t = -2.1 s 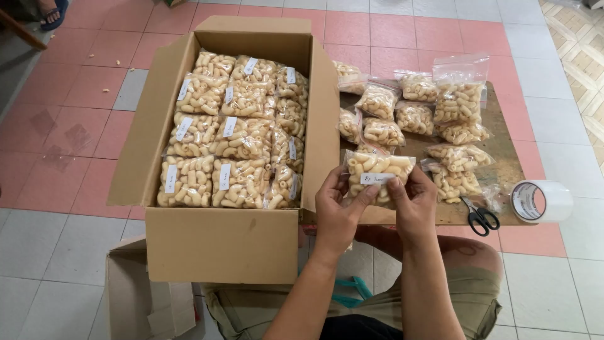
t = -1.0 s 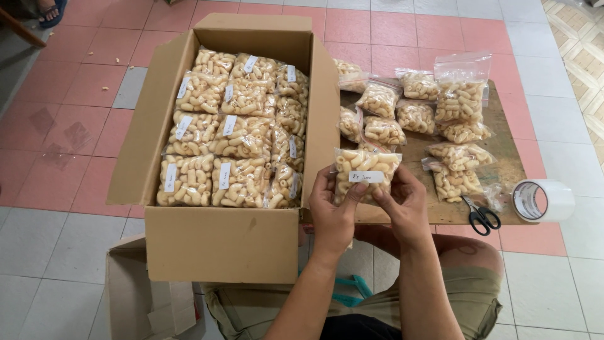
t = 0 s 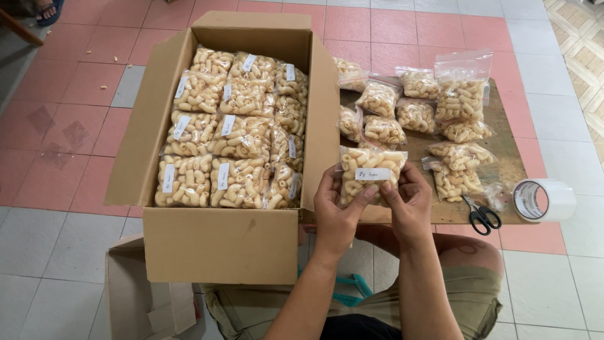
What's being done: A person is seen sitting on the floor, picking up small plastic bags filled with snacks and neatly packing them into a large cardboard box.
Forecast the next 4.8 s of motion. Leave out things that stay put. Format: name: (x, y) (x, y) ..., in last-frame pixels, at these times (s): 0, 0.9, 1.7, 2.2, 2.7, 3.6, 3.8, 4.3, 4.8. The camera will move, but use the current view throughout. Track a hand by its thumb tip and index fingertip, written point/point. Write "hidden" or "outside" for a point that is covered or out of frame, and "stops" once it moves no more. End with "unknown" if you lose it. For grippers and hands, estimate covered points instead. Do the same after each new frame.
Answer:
left hand: (375, 192)/(353, 165) (367, 186)/(354, 172) (371, 187)/(356, 173) (365, 183)/(354, 176) (366, 183)/(354, 176) (373, 188)/(354, 177) (371, 188)/(353, 179) (373, 190)/(355, 177) (378, 192)/(356, 178)
right hand: (385, 183)/(386, 163) (387, 179)/(387, 166) (387, 178)/(389, 162) (388, 177)/(387, 165) (388, 176)/(387, 166) (388, 176)/(384, 163) (389, 178)/(387, 166) (394, 174)/(392, 163) (393, 174)/(392, 161)

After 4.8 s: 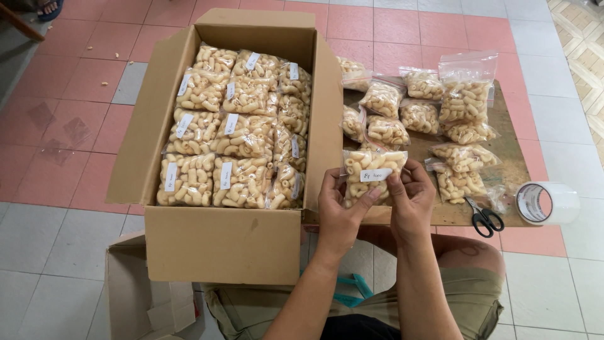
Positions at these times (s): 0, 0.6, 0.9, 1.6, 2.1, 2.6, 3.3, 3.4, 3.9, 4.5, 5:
snack bag with white label: (375, 175) (374, 175) (375, 176) (371, 176) (374, 174) (369, 172) (370, 168) (371, 168) (371, 167) (335, 149) (270, 114)
left hand: (380, 192)/(358, 178) (376, 188)/(356, 176) (374, 186)/(357, 176) (368, 184)/(351, 178) (374, 187)/(358, 178) (361, 180)/(350, 176) (373, 186)/(355, 172) (375, 188)/(355, 172) (368, 187)/(352, 170) (329, 183)/(316, 158) (266, 153)/(252, 133)
right hand: (395, 174)/(394, 161) (391, 177)/(387, 168) (389, 176)/(386, 167) (388, 180)/(391, 162) (398, 175)/(397, 162) (386, 187)/(388, 158) (393, 177)/(397, 158) (395, 176)/(398, 158) (398, 176)/(397, 161) (361, 148)/(366, 134) (288, 108)/(294, 94)

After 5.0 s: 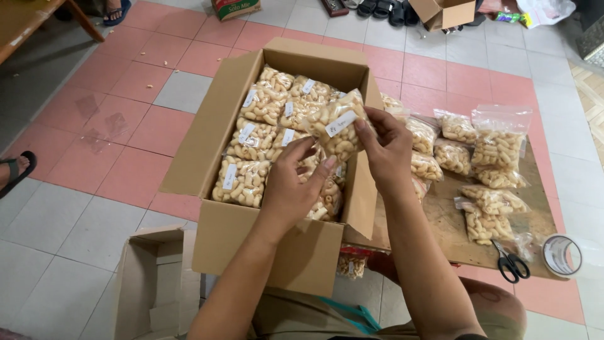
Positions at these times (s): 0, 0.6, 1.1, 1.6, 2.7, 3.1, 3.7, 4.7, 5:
snack bag with white label: (340, 126) (306, 65) (284, 64) (281, 54) (278, 57) (277, 57) (277, 58) (292, 60) (292, 60)
left hand: (336, 159)/(319, 140) (288, 80)/(276, 71) (289, 97)/(275, 73) (284, 96)/(276, 71) (286, 96)/(277, 76) (285, 98)/(277, 77) (285, 96)/(276, 77) (296, 83)/(284, 69) (424, 152)/(408, 133)
right hand: (356, 122)/(361, 110) (314, 58)/(325, 51) (293, 57)/(294, 54) (289, 73)/(286, 55) (287, 74)/(281, 56) (290, 69)/(287, 54) (293, 71)/(289, 61) (441, 158)/(440, 150) (463, 167)/(462, 160)

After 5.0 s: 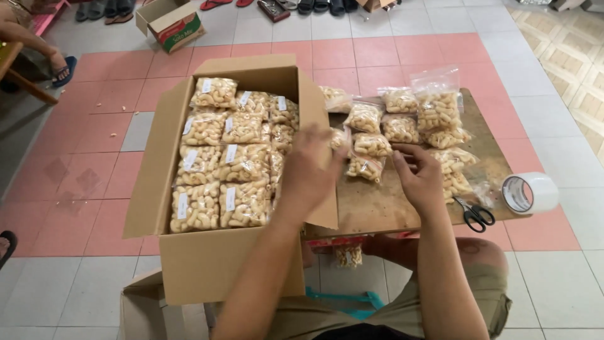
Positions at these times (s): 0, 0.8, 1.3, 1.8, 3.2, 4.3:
clear zip bag of snacks: (365, 168) (371, 184) (369, 192) (364, 187) (382, 197) (372, 200)
left hand: (346, 152)/(331, 137) (388, 185)/(357, 180) (381, 189)/(362, 186) (388, 188)/(371, 179) (385, 209)/(364, 188) (376, 211)/(350, 183)
right hand: (395, 154)/(394, 147) (384, 191)/(386, 178) (381, 191)/(386, 186) (401, 194)/(397, 192) (398, 183)/(431, 167) (375, 214)/(381, 180)

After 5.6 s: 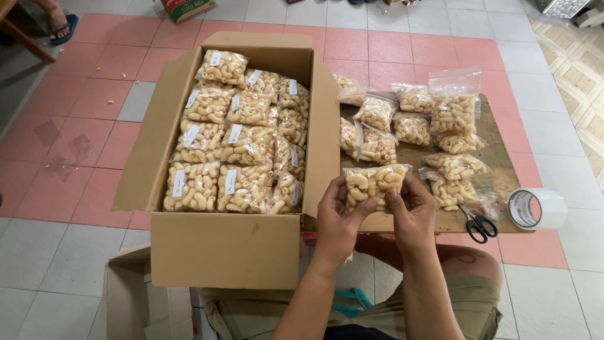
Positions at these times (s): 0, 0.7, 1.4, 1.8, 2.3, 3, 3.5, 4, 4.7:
clear zip bag of snacks: (376, 186) (373, 180) (370, 179) (370, 177) (370, 177) (368, 175) (377, 165) (376, 169) (372, 173)
left hand: (378, 201)/(360, 178) (372, 195)/(359, 174) (370, 192)/(355, 171) (370, 191)/(355, 171) (368, 192)/(355, 178) (367, 189)/(355, 173) (373, 181)/(365, 167) (375, 179)/(368, 166) (375, 184)/(364, 171)
right hand: (392, 188)/(387, 182) (389, 186)/(386, 175) (384, 190)/(383, 181) (384, 187)/(383, 178) (381, 190)/(385, 174) (384, 185)/(388, 176) (389, 180)/(391, 168) (389, 181)/(390, 167) (389, 182)/(383, 174)

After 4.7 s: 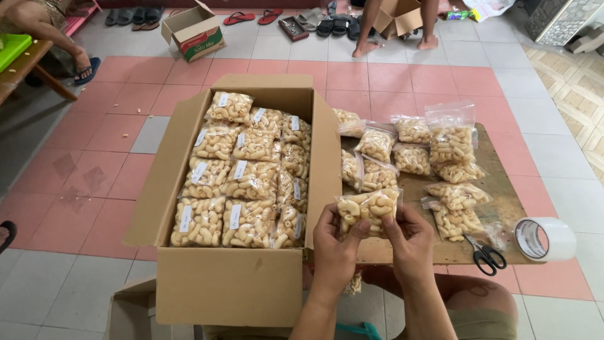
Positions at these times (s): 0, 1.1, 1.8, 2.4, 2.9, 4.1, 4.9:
clear zip bag of snacks: (368, 210) (369, 205) (367, 202) (339, 165) (273, 105) (256, 113) (256, 111)
left hand: (370, 222)/(359, 207) (360, 221)/(356, 202) (355, 221)/(345, 202) (341, 196)/(313, 189) (246, 124)/(240, 105) (248, 130)/(239, 118) (248, 131)/(237, 119)
right hand: (385, 218)/(380, 209) (376, 228)/(379, 204) (377, 220)/(384, 205) (353, 175)/(365, 153) (282, 98)/(300, 88) (260, 126)/(256, 111) (260, 121)/(258, 111)

